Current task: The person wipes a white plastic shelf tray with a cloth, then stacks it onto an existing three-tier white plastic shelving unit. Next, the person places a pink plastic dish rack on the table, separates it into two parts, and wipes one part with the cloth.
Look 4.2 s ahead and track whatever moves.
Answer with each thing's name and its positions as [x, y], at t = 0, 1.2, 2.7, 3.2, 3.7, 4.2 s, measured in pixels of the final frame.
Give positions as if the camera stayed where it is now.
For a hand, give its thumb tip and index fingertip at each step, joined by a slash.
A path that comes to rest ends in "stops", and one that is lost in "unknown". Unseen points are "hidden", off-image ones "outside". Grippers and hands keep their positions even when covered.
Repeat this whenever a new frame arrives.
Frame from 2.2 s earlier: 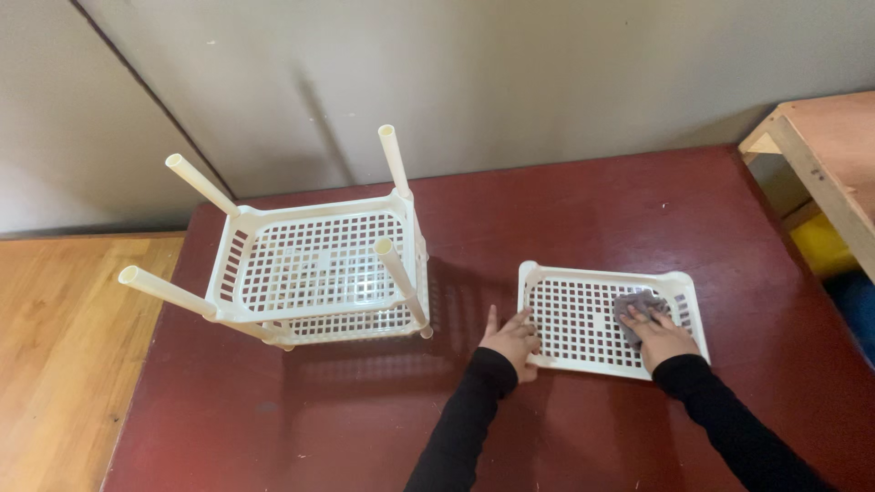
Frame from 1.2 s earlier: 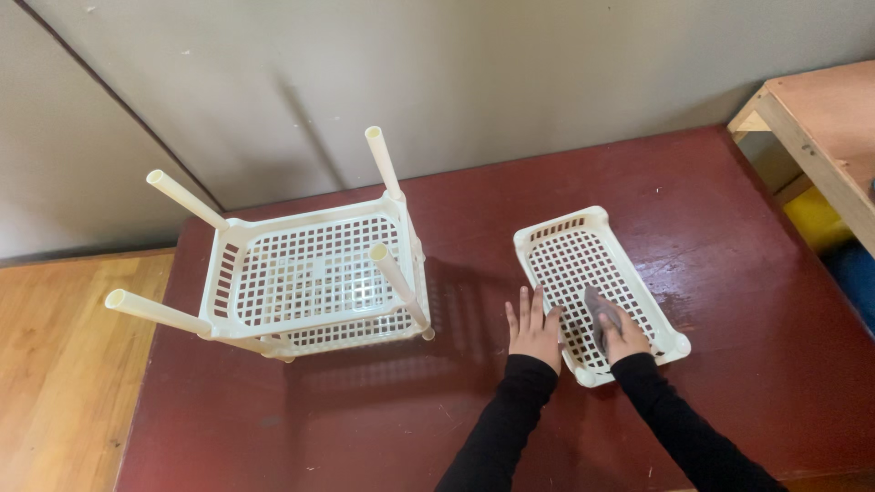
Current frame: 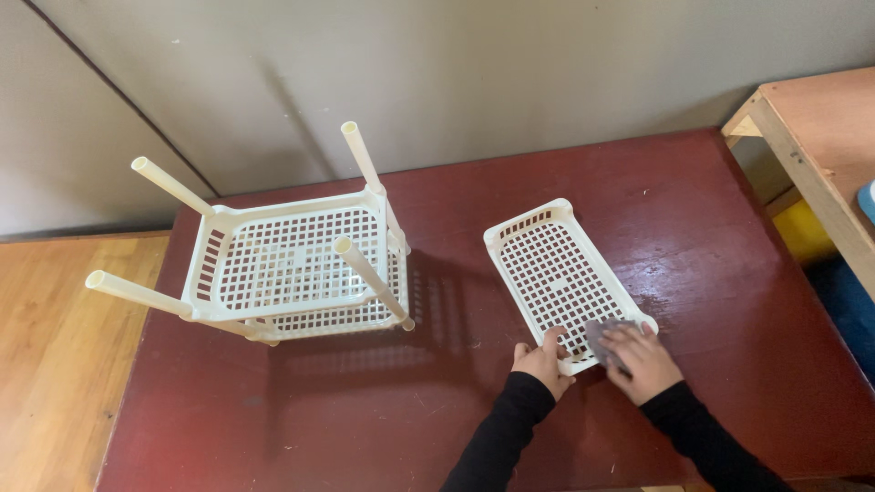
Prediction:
white plastic shelf tray: [565, 284] [550, 282] [538, 280] [537, 275] [537, 282] [543, 286]
gray cleaning cloth: [610, 342] [608, 328] [610, 304] [585, 330] [559, 328] [576, 319]
left hand: [570, 380]/[560, 333] [563, 380]/[540, 304] [549, 374]/[544, 361] [579, 374]/[572, 329] [533, 371]/[531, 349] [514, 361]/[517, 349]
right hand: [610, 360]/[604, 338] [604, 343]/[601, 326] [626, 319]/[614, 309] [602, 346]/[586, 328] [579, 347]/[557, 330] [586, 345]/[564, 321]

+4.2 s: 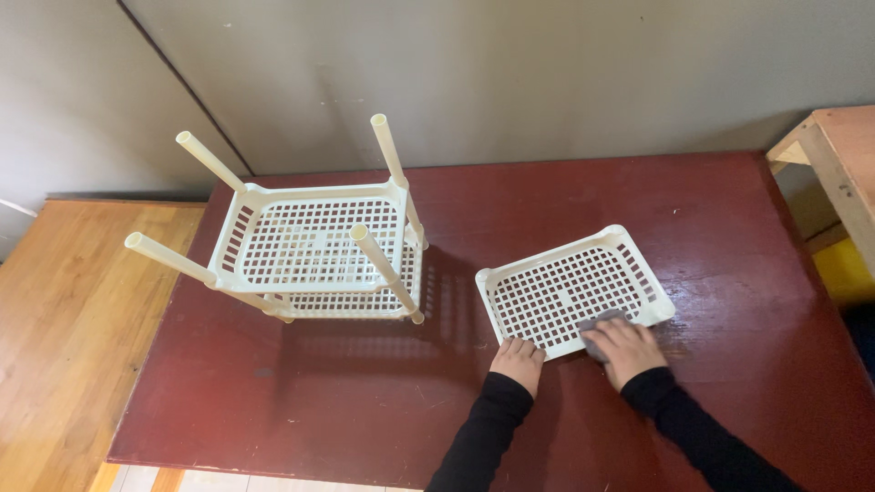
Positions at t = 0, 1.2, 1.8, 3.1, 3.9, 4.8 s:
white plastic shelf tray: [570, 295] [560, 303] [560, 302] [560, 300] [561, 301] [544, 273]
gray cleaning cloth: [602, 332] [582, 380] [574, 384] [570, 376] [593, 364] [590, 350]
left hand: [533, 367]/[538, 356] [587, 404]/[553, 338] [576, 407]/[554, 349] [569, 406]/[542, 342] [563, 401]/[545, 366] [567, 363]/[524, 314]
right hand: [609, 360]/[589, 333] [589, 386]/[571, 359] [580, 400]/[565, 361] [583, 395]/[561, 368] [608, 379]/[586, 361] [575, 362]/[573, 333]

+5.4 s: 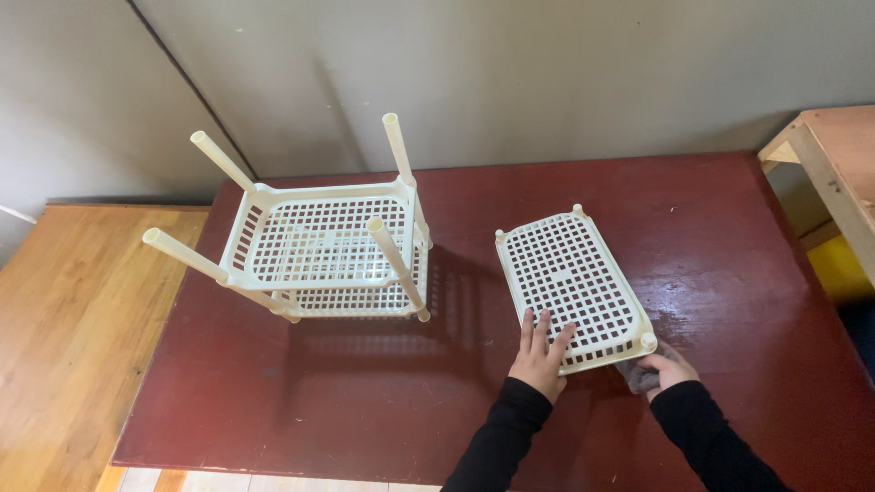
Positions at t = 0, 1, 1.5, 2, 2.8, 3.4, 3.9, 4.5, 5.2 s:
white plastic shelf tray: [571, 290] [571, 291] [556, 300] [552, 296] [558, 298] stops
gray cleaning cloth: [643, 370] [613, 332] [575, 335] [586, 304] [626, 287] [630, 287] [614, 293] [585, 301] [543, 321]
left hand: [557, 374]/[572, 326] [541, 364]/[572, 337] [505, 340]/[489, 311] [529, 378]/[516, 370] [533, 390]/[514, 387] stops
right hand: [644, 360]/[641, 337] [611, 361]/[601, 327] [578, 357]/[569, 327] [586, 331]/[573, 300] [618, 308]/[612, 279] [618, 298]/[632, 267] [612, 305]/[613, 278] [581, 319]/[585, 290] [543, 350]/[538, 320]

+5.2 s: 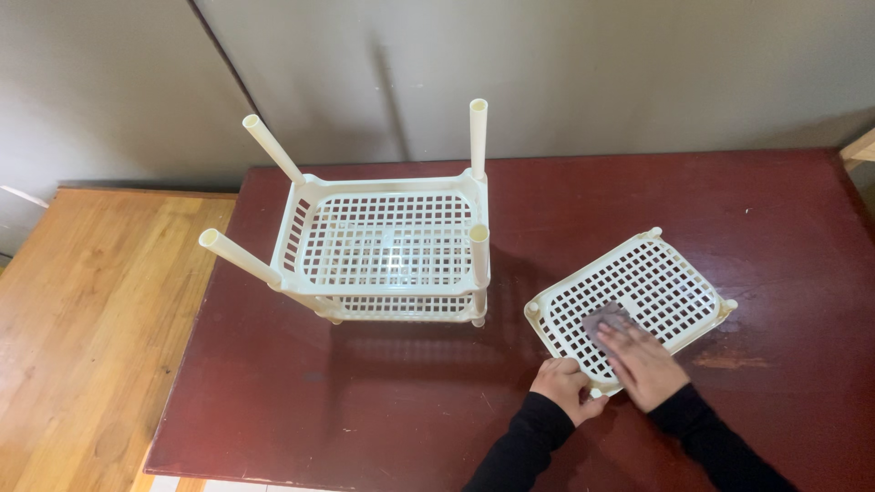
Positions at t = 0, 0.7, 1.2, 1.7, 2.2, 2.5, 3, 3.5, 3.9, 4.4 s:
gray cleaning cloth: [608, 327] [597, 324] [695, 292] [569, 322] [628, 271] [619, 280] [549, 299] [611, 273] [662, 263] [569, 316]
left hand: [603, 403]/[583, 396] [601, 401]/[582, 397] [590, 399]/[569, 396] [588, 392]/[530, 316] [588, 391]/[531, 320] [586, 391]/[530, 321] stops
right hand: [610, 356]/[603, 325] [604, 359]/[589, 330] [683, 316]/[689, 291] [573, 352]/[559, 327] [609, 296]/[601, 282] [608, 307]/[609, 274] [552, 330]/[538, 313] [600, 298]/[592, 279] [648, 282]/[651, 261] [579, 348]/[569, 325]

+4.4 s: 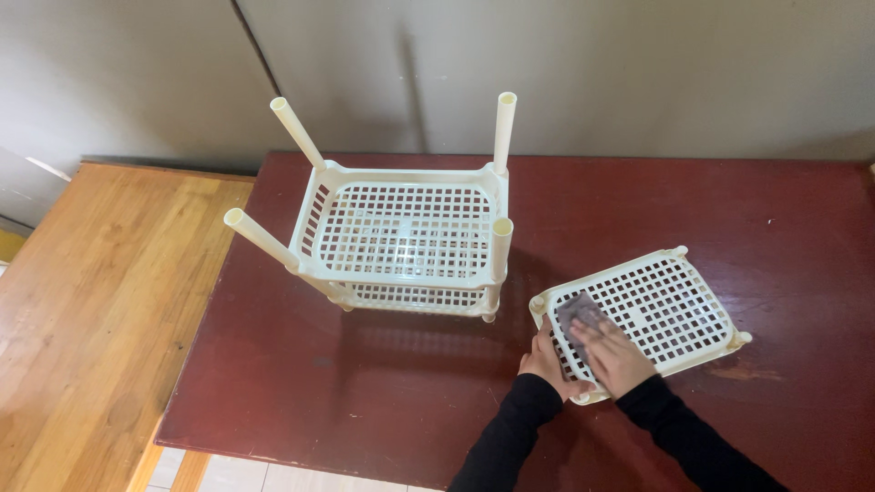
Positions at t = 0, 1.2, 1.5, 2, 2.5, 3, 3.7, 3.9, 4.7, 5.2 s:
white plastic shelf tray: [636, 320] [635, 316] [629, 315] [632, 315] [632, 313] [624, 311] [625, 309] [634, 307] [655, 302] [645, 308]
gray cleaning cloth: [580, 318] [612, 353] [676, 330] [673, 335] [715, 313] [697, 282] [670, 317] [702, 305] [651, 327] [726, 300]
left hand: [588, 389]/[540, 319] [585, 385]/[536, 313] [582, 378]/[532, 316] [647, 373]/[616, 314] [646, 378]/[646, 329] [650, 375]/[646, 326] [606, 369]/[605, 318] [596, 382]/[592, 327] [627, 371]/[603, 323] [619, 377]/[602, 329]
right hand: [588, 352]/[579, 328] [615, 394]/[601, 373] [678, 372]/[663, 343] [673, 376]/[665, 343] [709, 344]/[706, 314] [701, 285]/[704, 271] [679, 347]/[667, 311] [710, 331]/[702, 301] [664, 373]/[649, 338] [726, 343]/[717, 306]

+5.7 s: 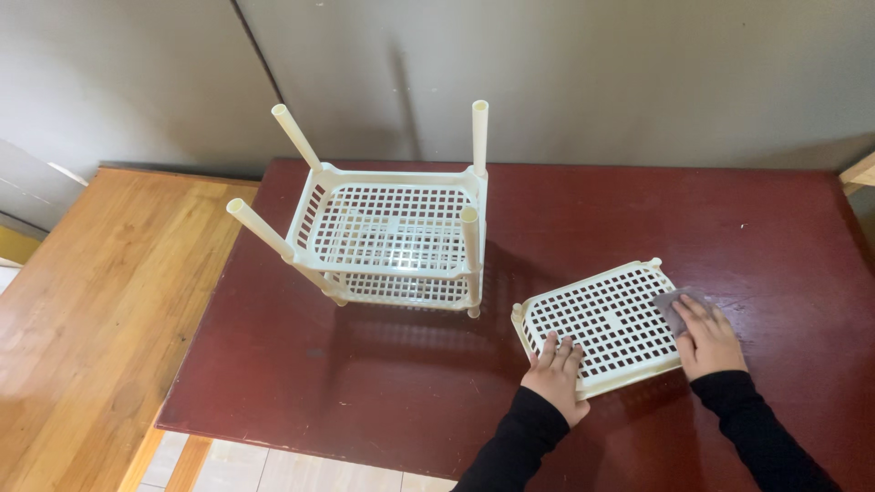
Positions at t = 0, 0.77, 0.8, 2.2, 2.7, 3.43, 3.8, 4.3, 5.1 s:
white plastic shelf tray: [612, 325] [605, 324] [603, 323] [606, 294] [589, 212] [366, 160] [366, 143] [378, 153] [380, 154]
gray cleaning cloth: [678, 307] [686, 285] [689, 285] [682, 334] stops
left hand: [580, 401]/[574, 346] [561, 393]/[562, 349] [560, 393]/[560, 350] [505, 283]/[481, 270] [432, 266]/[397, 214] [224, 186]/[225, 166] [229, 167]/[237, 148] [249, 178]/[254, 159] [252, 187]/[282, 178]
right hand: [684, 329]/[680, 301] [689, 305]/[678, 282] [694, 303]/[683, 282] [720, 305]/[688, 265] [708, 238]/[682, 217] [501, 200]/[501, 175] [492, 160]/[491, 150] [497, 166]/[494, 157] [512, 175]/[484, 175]

